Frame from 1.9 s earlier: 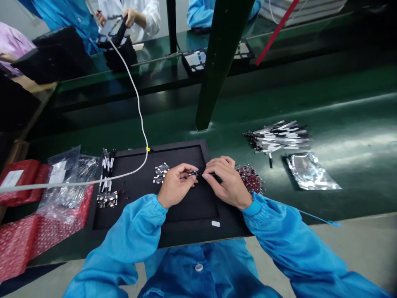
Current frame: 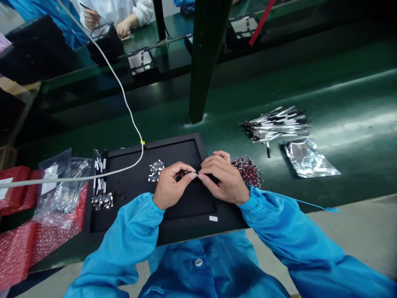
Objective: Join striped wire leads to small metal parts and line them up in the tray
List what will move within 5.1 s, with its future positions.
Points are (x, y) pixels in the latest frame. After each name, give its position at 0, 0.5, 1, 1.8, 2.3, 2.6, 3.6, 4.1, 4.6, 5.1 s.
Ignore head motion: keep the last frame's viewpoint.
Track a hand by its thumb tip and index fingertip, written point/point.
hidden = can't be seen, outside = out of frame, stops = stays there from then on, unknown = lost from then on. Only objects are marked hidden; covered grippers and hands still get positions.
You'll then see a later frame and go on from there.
black-and-white striped wire lead: (205, 172) (205, 175) (205, 172) (207, 171) (191, 149) (181, 148) (179, 149) (182, 152) stops
small metal part: (191, 173) (190, 175) (190, 172) (190, 171) (183, 164) (182, 165) (182, 173) (188, 176) (188, 177) (190, 175)
tiny red-wired component: hidden hidden hidden hidden hidden (233, 161) (199, 169) (197, 175) stops
left hand: (196, 175)/(195, 173) (196, 175)/(195, 176) (195, 173)/(195, 172) (191, 172)/(192, 172) (189, 167)/(180, 163) (188, 168)/(180, 163) (190, 173)/(190, 172) (197, 177)/(197, 181) (195, 175)/(194, 181) (196, 177)/(193, 173)
right hand: (201, 174)/(201, 178) (200, 176)/(200, 179) (200, 172)/(199, 171) (206, 171)/(204, 169) (237, 179)/(239, 156) (229, 170)/(227, 153) (204, 171)/(201, 165) (199, 178)/(197, 171) (199, 180)/(195, 178) (202, 176)/(200, 178)

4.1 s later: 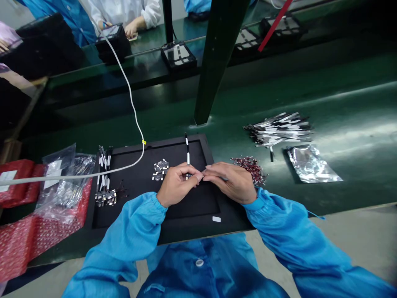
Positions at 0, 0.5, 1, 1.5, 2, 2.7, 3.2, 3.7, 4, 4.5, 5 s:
black-and-white striped wire lead: (188, 151) (189, 151) (190, 150) (191, 150) (191, 149) (192, 152) (192, 152) (188, 158) (145, 181) (103, 183) hidden
small metal part: (194, 175) (194, 176) (196, 174) (197, 174) (197, 175) (197, 177) (198, 177) (190, 185) (139, 219) (101, 205) hidden
tiny red-wired component: (203, 175) (202, 176) (203, 174) (202, 174) (202, 175) (202, 178) (202, 178) (194, 188) (145, 223) hidden hidden
left hand: (202, 176)/(203, 181) (201, 174)/(200, 181) (202, 176)/(198, 173) (202, 175)/(194, 167) (202, 175)/(195, 166) (201, 178)/(196, 164) (201, 178)/(196, 164) (191, 188)/(194, 179) (144, 219)/(150, 201) (111, 195)/(107, 184) (155, 194)/(156, 185)
right hand: (205, 178)/(204, 170) (205, 179)/(201, 177) (208, 175)/(206, 177) (207, 174)/(206, 178) (207, 174)/(205, 179) (204, 177)/(203, 178) (202, 177)/(203, 178) (202, 179)/(199, 172) stops

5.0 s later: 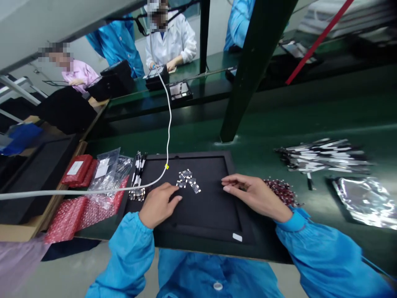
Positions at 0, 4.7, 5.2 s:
left hand: (179, 196)/(180, 189) (190, 210)/(186, 176) (185, 225)/(191, 215)
right hand: (224, 188)/(221, 183) (240, 207)/(242, 190) (236, 189)/(235, 176)

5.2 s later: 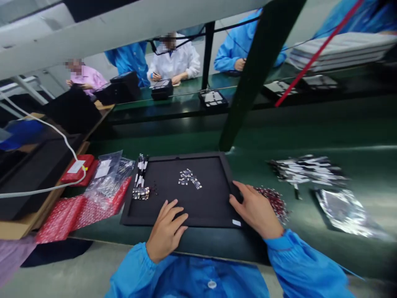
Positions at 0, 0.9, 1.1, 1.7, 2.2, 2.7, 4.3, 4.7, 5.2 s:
bundle of striped wire leads: (308, 171) (308, 171) (308, 171) (311, 168) (307, 166) (284, 157) hidden (275, 162) (269, 163)
left hand: (184, 227)/(190, 218) (188, 174)/(188, 174) (186, 177)/(185, 175) (186, 181)/(184, 176) stops
right hand: (233, 194)/(233, 183) (303, 194)/(303, 196) (318, 193)/(315, 196) (324, 192)/(314, 170) (286, 174)/(280, 174) (279, 161)/(270, 155) unknown

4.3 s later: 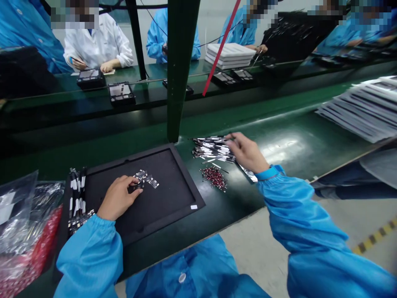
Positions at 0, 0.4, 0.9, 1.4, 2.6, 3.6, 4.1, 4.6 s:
black-and-white striped wire lead: hidden hidden hidden (212, 162) (215, 159) (169, 186) (167, 188) (176, 179)
left hand: (142, 189)/(139, 183) (142, 189)/(139, 184) (142, 189)/(139, 183) (141, 189)/(139, 184) (137, 186)/(138, 183) (158, 185)/(162, 195) (157, 186)/(161, 190) (144, 179)/(146, 184)

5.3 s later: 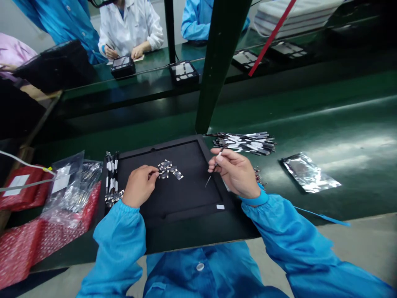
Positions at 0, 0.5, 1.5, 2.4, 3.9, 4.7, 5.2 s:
black-and-white striped wire lead: (215, 166) (220, 161) (204, 176) (206, 178) (208, 173) stops
small metal part: hidden (160, 176) (182, 172) (184, 171) (188, 179) stops
left hand: (160, 173)/(162, 173) (162, 179)/(161, 176) (182, 171)/(180, 167) (186, 173)/(183, 172) (192, 181)/(190, 179) (193, 182)/(191, 182) (193, 181)/(193, 179)
right hand: (219, 156)/(216, 152) (220, 158)/(215, 161) (199, 176)/(199, 180) stops

